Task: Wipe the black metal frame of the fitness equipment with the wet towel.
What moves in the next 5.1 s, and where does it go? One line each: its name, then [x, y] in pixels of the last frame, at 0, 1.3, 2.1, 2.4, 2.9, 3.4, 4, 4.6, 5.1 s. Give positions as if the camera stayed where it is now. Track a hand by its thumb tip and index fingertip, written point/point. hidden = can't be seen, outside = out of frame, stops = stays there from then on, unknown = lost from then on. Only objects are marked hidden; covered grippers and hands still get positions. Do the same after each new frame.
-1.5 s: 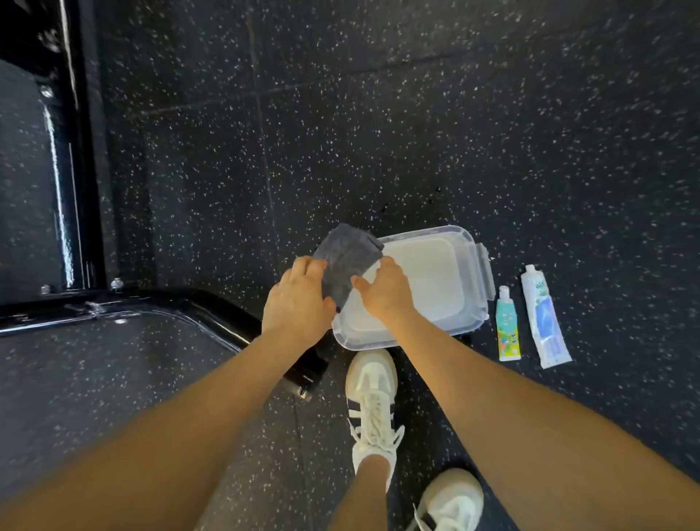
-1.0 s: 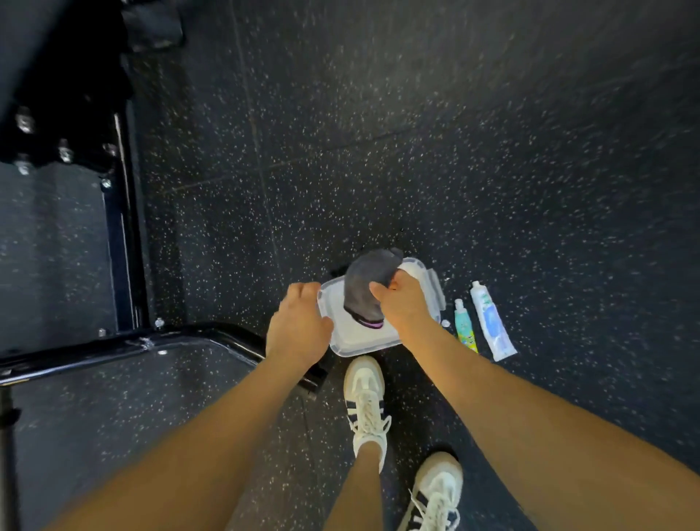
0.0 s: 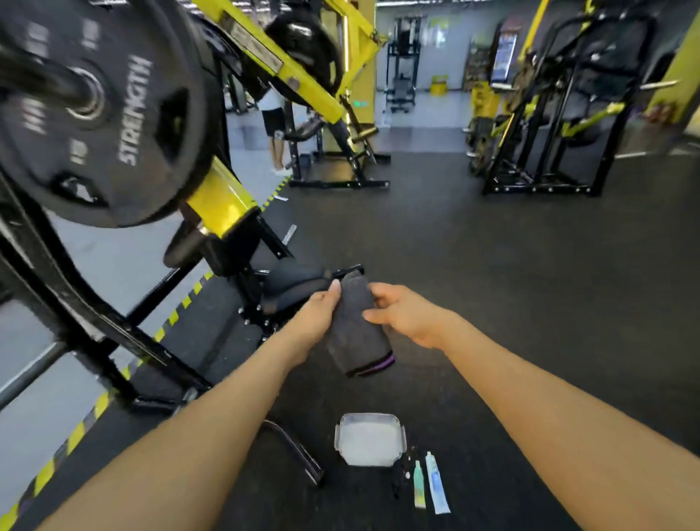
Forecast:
dark gray towel with purple trim: [357, 326] outside outside outside outside outside outside outside outside
left hand: [338, 279]/[355, 298] outside outside outside outside outside outside outside outside
right hand: [367, 317]/[352, 298] outside outside outside outside outside outside stops

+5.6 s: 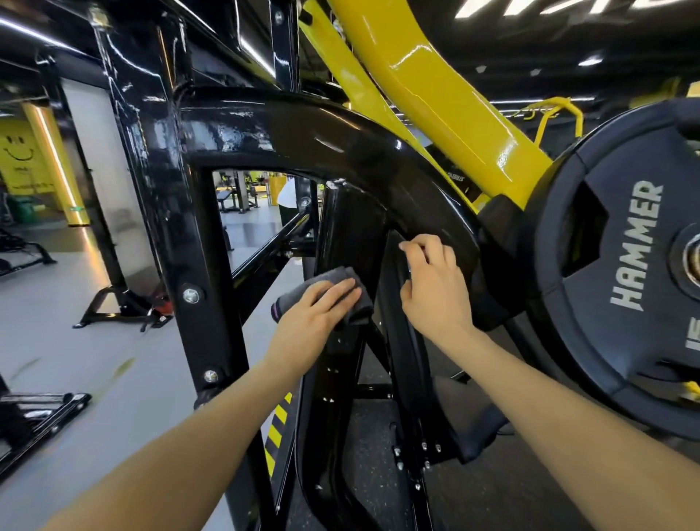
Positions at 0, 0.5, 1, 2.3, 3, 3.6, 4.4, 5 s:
dark gray towel with purple trim: [323, 293] [316, 310] [315, 312] [317, 328] [338, 325] [342, 339] [339, 375] [341, 343]
left hand: [333, 316]/[351, 289] [330, 334]/[347, 314] [332, 331]/[350, 313] [332, 341]/[347, 327] [317, 343]/[332, 311] [333, 350]/[345, 328] [329, 381]/[339, 363] [327, 351]/[338, 328]
right hand: [409, 283]/[404, 246] [381, 284]/[378, 257] [378, 292]/[373, 278] [374, 298]/[373, 291] [369, 300]/[372, 292] [368, 321]/[368, 306] [364, 367]/[363, 352] [347, 377]/[360, 355]

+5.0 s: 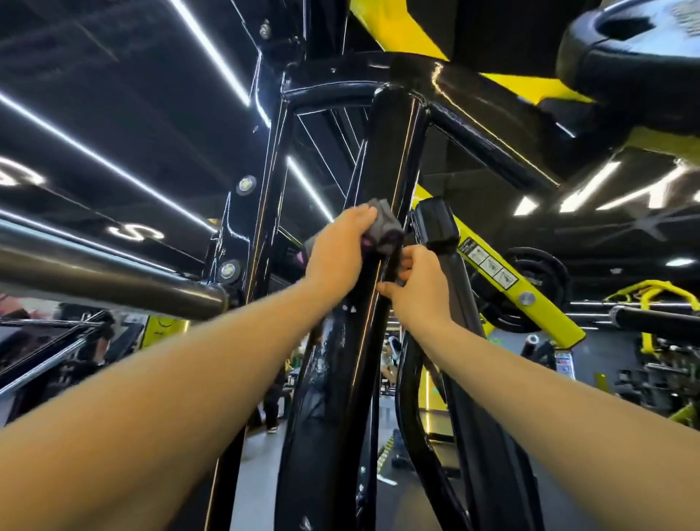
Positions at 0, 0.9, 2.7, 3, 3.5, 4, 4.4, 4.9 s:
dark gray towel with purple trim: [374, 230] [360, 314] [350, 347] [328, 459] [326, 449] [324, 465] [319, 490] outside
left hand: [357, 235]/[373, 204] [335, 324]/[357, 281] [324, 373]/[342, 322] [287, 507]/[320, 431] [285, 495]/[312, 427] [284, 519]/[310, 444] [285, 530]/[303, 471] outside
right hand: [379, 281]/[396, 254] [380, 320]/[388, 295] [364, 415]/[372, 396] [364, 450]/[362, 429] [349, 514]/[354, 488] outside outside outside

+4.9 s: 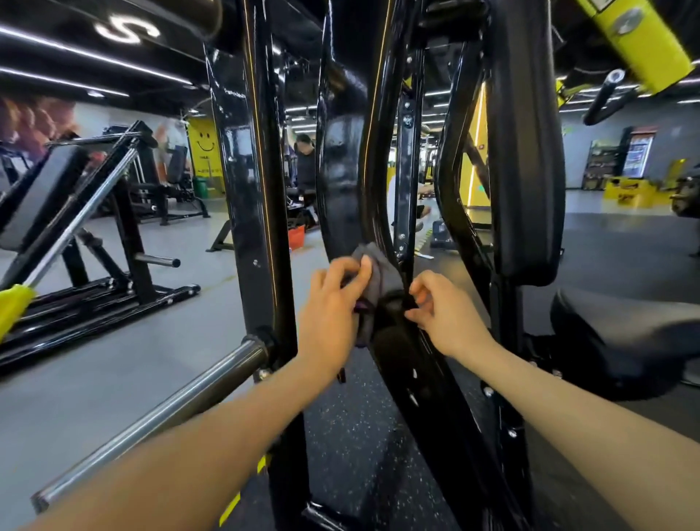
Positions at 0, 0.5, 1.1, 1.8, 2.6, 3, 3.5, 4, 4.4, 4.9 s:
dark gray towel with purple trim: [376, 285] [399, 335] [415, 359] [391, 327] [433, 412] [456, 470] [433, 368] [343, 236] [356, 251] [410, 372]
left hand: [348, 302]/[368, 256] [374, 366]/[392, 324] [385, 370]/[411, 339] [362, 344]/[382, 313] [404, 428]/[424, 392] [427, 470]/[450, 446] [432, 385]/[435, 370] [310, 239]/[327, 253] [308, 286]/[325, 295] [356, 372]/[372, 388]
right hand: [410, 309]/[411, 296] [422, 342]/[431, 329] [438, 364]/[443, 353] [434, 375]/[445, 362] [447, 391]/[455, 378] [466, 431]/[473, 417] [430, 395]/[430, 361] [368, 225]/[338, 215] [364, 269]/[326, 240] [424, 409]/[387, 377]

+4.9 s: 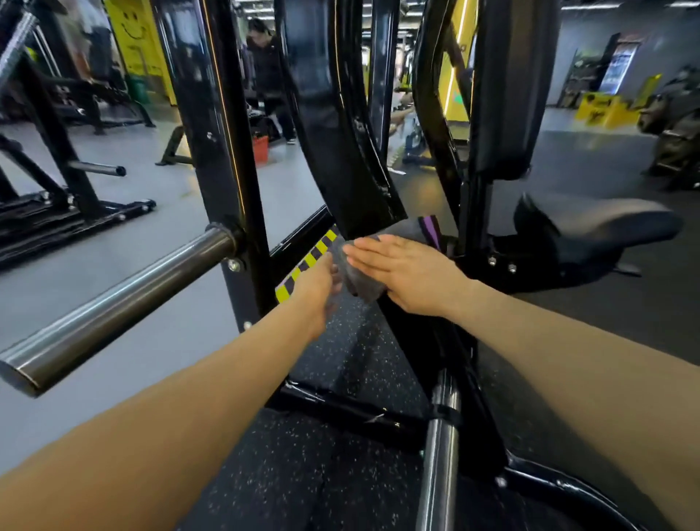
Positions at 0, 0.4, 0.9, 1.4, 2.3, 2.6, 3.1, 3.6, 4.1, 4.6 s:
dark gray towel with purple trim: [383, 252] [432, 331] [522, 328] outside hidden outside outside outside outside outside
left hand: [330, 253]/[346, 267] [368, 303]/[376, 316] [405, 289]/[415, 291] outside unknown
right hand: [395, 284]/[361, 259] [429, 368]/[415, 365] [494, 363]/[495, 363] outside unknown

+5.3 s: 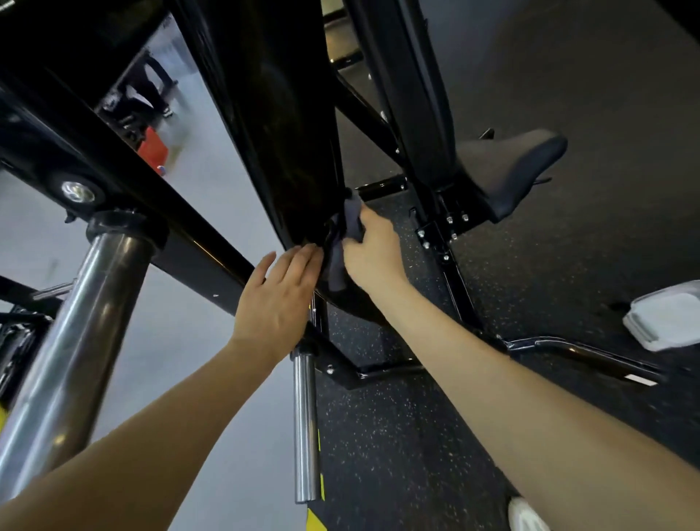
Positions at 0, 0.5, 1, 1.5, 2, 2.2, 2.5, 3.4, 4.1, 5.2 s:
dark gray towel with purple trim: [350, 219] [370, 277] [403, 297] [387, 290] [439, 311] [452, 316] [436, 318] [461, 324] [459, 326] [486, 332]
left hand: [293, 305]/[310, 254] [338, 316]/[349, 286] [356, 329]/[365, 293] [371, 322]/[369, 297] [423, 317]/[428, 293] [430, 313]/[430, 295] [429, 311]/[430, 298] [420, 315]/[422, 302] [461, 317]/[460, 306] [486, 332]/[486, 324]
right hand: [350, 244]/[348, 212] [374, 294]/[366, 275] [415, 314]/[409, 290] [395, 303]/[391, 275] [448, 324]/[442, 301] [459, 328]/[454, 309] [442, 328]/[441, 303] [466, 335]/[465, 314] [463, 333]/[460, 311] [494, 347]/[492, 326]

